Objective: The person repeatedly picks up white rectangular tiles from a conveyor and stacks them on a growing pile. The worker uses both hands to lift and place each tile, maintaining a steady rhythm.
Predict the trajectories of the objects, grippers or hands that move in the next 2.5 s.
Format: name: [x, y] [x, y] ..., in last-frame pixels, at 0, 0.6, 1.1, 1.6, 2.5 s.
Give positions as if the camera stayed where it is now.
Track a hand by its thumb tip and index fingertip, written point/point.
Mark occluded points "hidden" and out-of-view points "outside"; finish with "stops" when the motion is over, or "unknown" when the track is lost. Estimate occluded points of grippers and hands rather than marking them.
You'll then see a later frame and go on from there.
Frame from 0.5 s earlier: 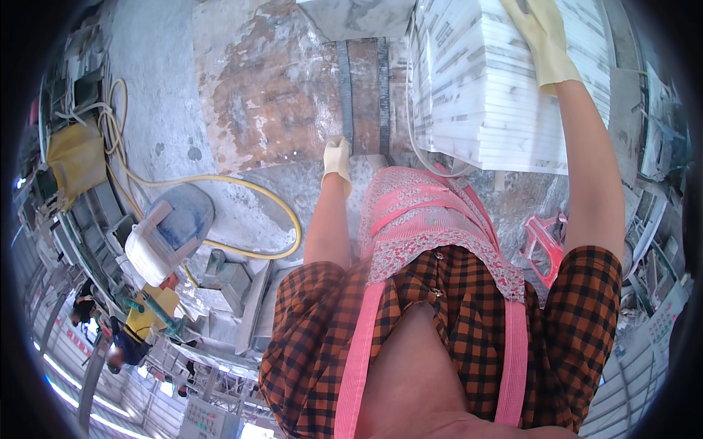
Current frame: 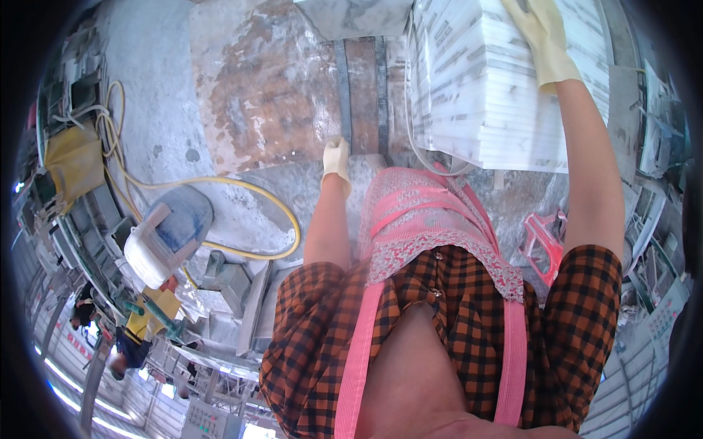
left hand: [344, 140]/[346, 137] [341, 142]/[342, 139] [339, 142]/[341, 138] [337, 149]/[337, 146] [425, 315]/[427, 312]
right hand: outside outside outside outside [547, 239]/[521, 213]

